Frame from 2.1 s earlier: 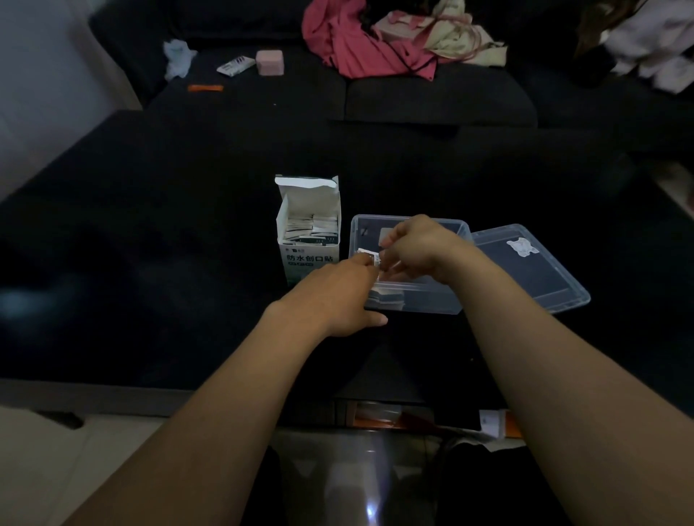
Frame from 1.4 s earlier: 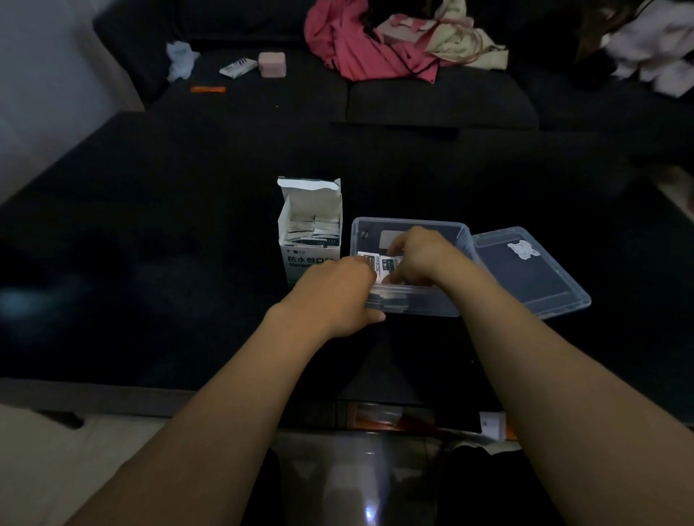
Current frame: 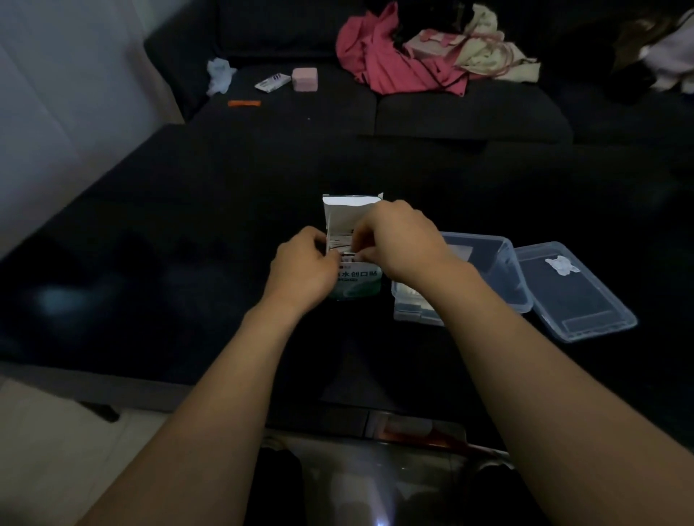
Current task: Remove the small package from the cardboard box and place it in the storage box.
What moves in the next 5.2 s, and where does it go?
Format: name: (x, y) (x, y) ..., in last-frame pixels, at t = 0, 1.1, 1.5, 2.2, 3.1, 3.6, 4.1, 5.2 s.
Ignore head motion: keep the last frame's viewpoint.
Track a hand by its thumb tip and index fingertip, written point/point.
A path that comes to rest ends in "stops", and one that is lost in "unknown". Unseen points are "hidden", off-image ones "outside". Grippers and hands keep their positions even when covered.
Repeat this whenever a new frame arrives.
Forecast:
white and green cardboard bandage box: (354, 258) (368, 245) (368, 245) (368, 245) (368, 245) (368, 245) (368, 245) (351, 257)
bunch of white bandage packets: hidden (406, 248) (428, 254) (439, 253) (458, 286) (453, 289) (459, 293) (459, 293)
left hand: (338, 247)/(332, 242) (383, 218)/(427, 247) (416, 230)/(445, 249) (422, 221)/(446, 252) (432, 285)/(423, 286) (444, 294)/(426, 285) (312, 216)/(300, 195) (329, 236)/(329, 238)
right hand: (357, 252)/(356, 243) (418, 215)/(413, 221) (421, 222)/(409, 215) (435, 237)/(426, 242) (466, 286)/(467, 275) (454, 295)/(461, 274) (376, 225)/(372, 216) (350, 248)/(348, 246)

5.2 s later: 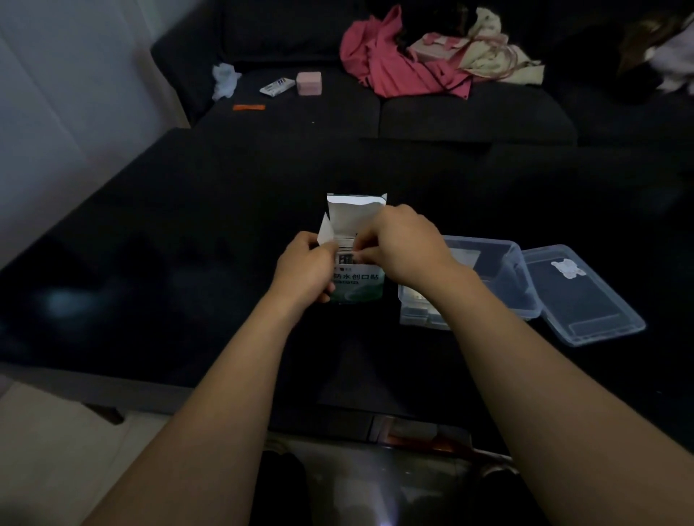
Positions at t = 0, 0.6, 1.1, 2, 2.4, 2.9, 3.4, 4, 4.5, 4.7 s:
white and green cardboard bandage box: (356, 260) (370, 256) (391, 249) stops
bunch of white bandage packets: hidden (398, 242) (422, 269) (427, 244) (478, 248) (471, 284) (460, 289) (458, 290) stops
left hand: (334, 239)/(333, 241) (373, 194)/(387, 201) (417, 229)/(444, 256) (443, 252)/(431, 233) (460, 270)/(430, 234) (441, 338)/(434, 284) (441, 341)/(428, 298) (443, 340)/(433, 297) (444, 292)/(435, 260) (341, 228)/(329, 220)
right hand: (355, 251)/(352, 249) (411, 214)/(408, 219) (429, 248)/(420, 230) (432, 242)/(422, 245) (479, 234)/(473, 239) (466, 279)/(461, 282) (454, 295)/(456, 282) (460, 302)/(451, 277) (443, 250)/(432, 228) (372, 244)/(366, 239)

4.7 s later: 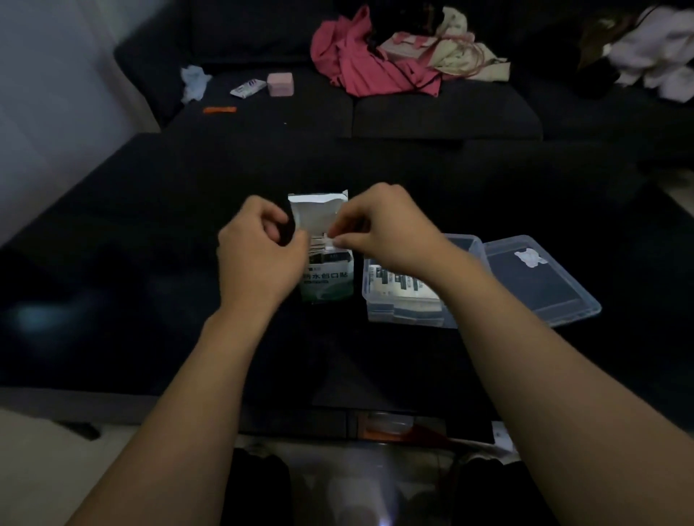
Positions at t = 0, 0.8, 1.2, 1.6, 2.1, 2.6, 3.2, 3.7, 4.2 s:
bunch of white bandage packets: hidden hidden (319, 234) (346, 228) (356, 206) (365, 209) (408, 238) (427, 271) (403, 280)
left hand: (302, 228)/(289, 220) (308, 248)/(301, 244) (292, 202)/(283, 219) (329, 213)/(337, 232) (354, 193)/(363, 203) (367, 208)/(375, 209) (416, 236)/(419, 236) (403, 293)/(395, 277) (402, 332)/(381, 310)
right hand: (333, 242)/(327, 237) (328, 249)/(322, 251) (331, 207)/(331, 210) (354, 197)/(356, 196) (405, 193)/(397, 196) (375, 253)/(383, 260) (411, 220)/(391, 206) (426, 253)/(413, 252) (405, 277)/(393, 265)

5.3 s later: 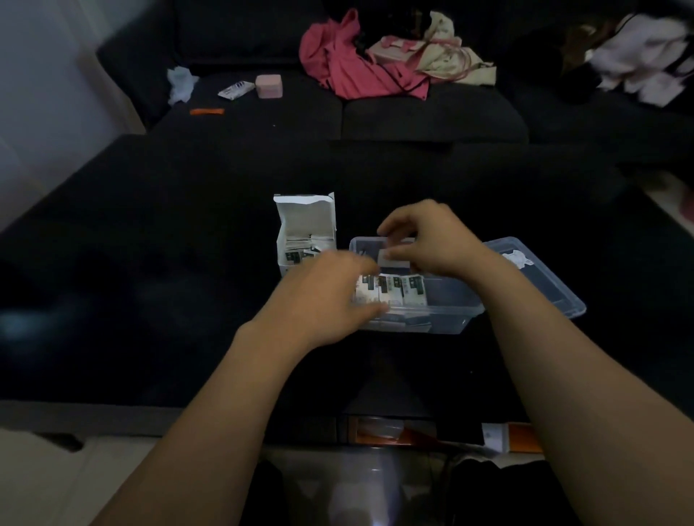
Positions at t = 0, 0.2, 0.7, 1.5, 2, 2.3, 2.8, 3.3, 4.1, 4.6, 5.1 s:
white and green cardboard bandage box: (306, 243) (306, 243) (308, 263) (307, 265) (311, 254) stops
bunch of white bandage packets: hidden hidden hidden (310, 250) (308, 228) (311, 222) (336, 239) (368, 228) (397, 241) (458, 275) (449, 294)
left hand: (390, 298)/(382, 269) (293, 217)/(278, 221) (292, 253)/(289, 250) (284, 216)/(282, 228) (316, 232)/(300, 217) (316, 226)/(318, 220) (340, 233)/(355, 222) (386, 266)/(378, 235) (417, 250)/(397, 234) (414, 331)/(410, 281) (409, 314)/(392, 303)
right hand: (386, 254)/(379, 234) (335, 227)/(334, 224) (317, 258)/(315, 249) (312, 240)/(315, 239) (323, 205)/(318, 204) (324, 201)/(319, 197) (354, 220)/(350, 220) (338, 221)/(350, 217) (402, 226)/(391, 229) (460, 256)/(449, 252) (452, 273)/(446, 261)

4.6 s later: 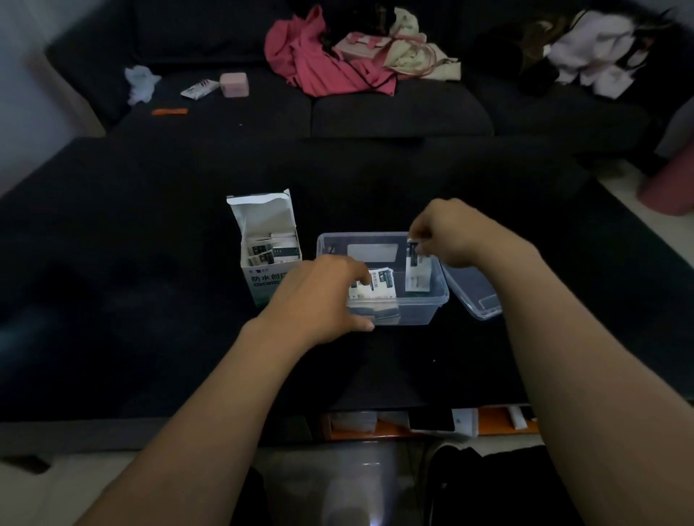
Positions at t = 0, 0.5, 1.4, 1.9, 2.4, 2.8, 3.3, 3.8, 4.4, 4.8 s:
white and green cardboard bandage box: (269, 249) (269, 249) (269, 249) (269, 249) (270, 260) (270, 258) (281, 257) (274, 245) stops
bunch of white bandage packets: (419, 267) (412, 286) (406, 289) (408, 287) stops
bunch of white bandage packets: hidden hidden hidden hidden hidden hidden hidden (294, 223) (320, 248) (322, 207)
left hand: (375, 324)/(371, 275) (371, 308)/(353, 298) (369, 308)/(361, 283) (206, 221)/(197, 222) (261, 255)/(246, 240) (261, 248)/(245, 245) (256, 248)/(249, 256) (230, 199)/(237, 233) (301, 228)/(330, 236) (337, 211)/(347, 216)
right hand: (419, 248)/(409, 245) (414, 265)/(408, 253) (411, 281)/(398, 263) (281, 240)/(276, 233) (273, 245)/(268, 242) (273, 245)/(270, 248) (289, 234)/(288, 235) (301, 202)/(297, 196) (334, 223)/(330, 205) (363, 213)/(358, 208)

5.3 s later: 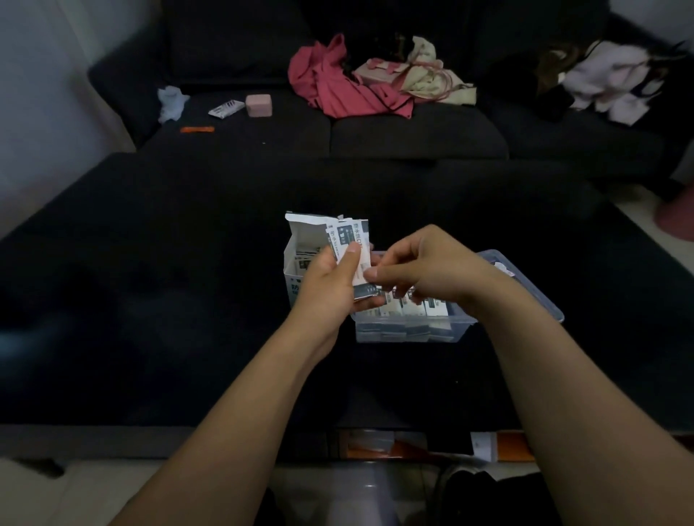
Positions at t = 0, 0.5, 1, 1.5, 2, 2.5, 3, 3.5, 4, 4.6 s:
white and green cardboard bandage box: (306, 258) (306, 258) (306, 258) (306, 258) (306, 258) (306, 258) (306, 258) (306, 258) (304, 271) (306, 274)
bunch of white bandage packets: (354, 254) (371, 274) (403, 268) (449, 294) (438, 304) (435, 302) (437, 303) (435, 300) stops
left hand: (356, 241)/(374, 242) (395, 269)/(399, 282) (412, 278)/(408, 266) (411, 329)/(396, 298) (401, 326)/(385, 295) (400, 329)/(384, 299) (395, 322)/(384, 295) (291, 254)/(268, 240) (295, 263)/(292, 269) (294, 264)/(293, 270)
right hand: (370, 272)/(377, 283) (374, 250)/(359, 249) (414, 243)/(401, 245) (447, 277)/(439, 278) (447, 295)/(428, 285) (439, 308)/(429, 284) (436, 306)/(424, 276) (310, 257)/(299, 243) (316, 263)/(310, 259) (314, 272)/(311, 277)

